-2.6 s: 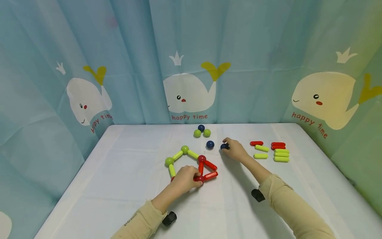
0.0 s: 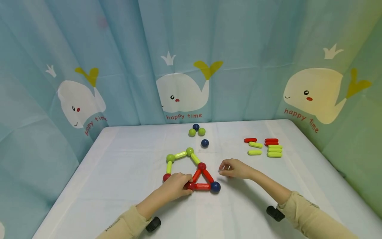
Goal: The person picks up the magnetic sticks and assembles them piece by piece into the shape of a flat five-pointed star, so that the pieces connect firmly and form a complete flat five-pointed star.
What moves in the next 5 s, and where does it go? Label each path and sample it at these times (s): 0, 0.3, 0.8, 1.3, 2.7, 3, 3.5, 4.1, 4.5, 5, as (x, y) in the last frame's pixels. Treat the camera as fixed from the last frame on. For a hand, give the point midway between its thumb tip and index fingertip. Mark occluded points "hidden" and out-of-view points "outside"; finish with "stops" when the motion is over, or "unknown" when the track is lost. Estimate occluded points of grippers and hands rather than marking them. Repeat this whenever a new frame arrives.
magnetic stick and ball frame: (189, 170) (188, 172) (185, 174) (182, 174) stops
dark blue magnetic ball: (215, 187) (210, 192) (198, 200) (184, 205) (184, 197) stops
lime green magnetic stick: (255, 153) (255, 153) (254, 153) (253, 152) (240, 153) (225, 154) (208, 158) stops
left hand: (199, 189) (196, 190) (187, 188) (177, 186) (200, 178) (203, 178) (205, 176) stops
right hand: (227, 172) (235, 163) (248, 152) (255, 152) (246, 154) (231, 154) (214, 159) (215, 154) (238, 142) (253, 138)

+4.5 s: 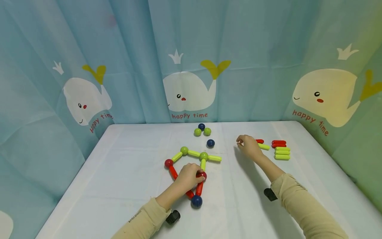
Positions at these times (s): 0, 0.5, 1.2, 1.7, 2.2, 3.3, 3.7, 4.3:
red magnetic stick: (258, 141) (256, 142) (254, 142) (252, 139) (246, 135) (224, 159) (217, 169) (212, 174)
right hand: (245, 143) (260, 140) (261, 142) (258, 140) (251, 136) (232, 161) (224, 171) (220, 170)

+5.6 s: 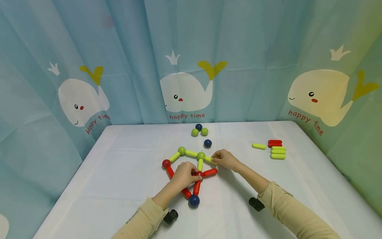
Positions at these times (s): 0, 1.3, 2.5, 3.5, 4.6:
dark blue magnetic ball: (208, 143) (208, 143) (211, 145) (221, 153) (220, 168)
right hand: (219, 161) (218, 142) (217, 145) (227, 153) (226, 168)

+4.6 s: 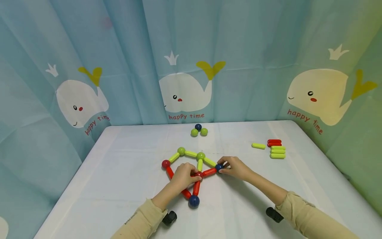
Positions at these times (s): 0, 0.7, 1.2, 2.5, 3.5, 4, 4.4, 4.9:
lime green magnetic stick: (210, 162) (213, 168) (212, 177) (200, 186) stops
red magnetic stick: (209, 173) (210, 178) (203, 186) (188, 186) (189, 192) stops
dark blue magnetic ball: (220, 168) (222, 176) (216, 190) (195, 198) (192, 199) stops
lime green magnetic stick: (258, 145) (258, 145) (258, 145) (255, 145) (254, 147) (238, 148) (228, 153) (216, 169)
left hand: (207, 178) (205, 185) (197, 185) (187, 177) (212, 176) stops
right hand: (226, 168) (229, 179) (236, 178) (258, 147) (262, 147) (246, 148) (234, 155) (223, 170)

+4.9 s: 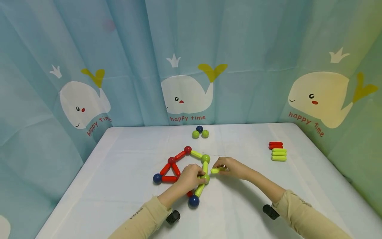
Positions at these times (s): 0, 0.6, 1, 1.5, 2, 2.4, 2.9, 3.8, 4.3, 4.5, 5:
lime green magnetic stick: (217, 171) (216, 162) (213, 160) stops
lime green magnetic stick: (279, 158) (279, 158) (279, 158) (279, 158) (278, 158) (278, 158) (277, 158) (267, 159) (248, 161) (240, 161) (224, 164)
right hand: (224, 172) (223, 164) (221, 162) (237, 158) (267, 154) (286, 159) (288, 160) (276, 162) (257, 161) (248, 162) (232, 165)

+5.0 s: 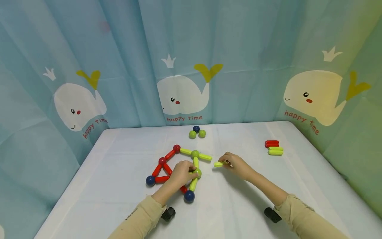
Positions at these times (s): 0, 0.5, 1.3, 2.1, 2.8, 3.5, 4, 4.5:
lime green magnetic stick: (220, 164) (209, 169) (205, 168) stops
lime green magnetic ball: (202, 133) (202, 133) (202, 133) (202, 133) (202, 133) (204, 137) (208, 139) (209, 143)
right hand: (229, 165) (217, 169) (215, 165) (216, 145) (209, 136) (210, 137) (214, 139) (214, 143)

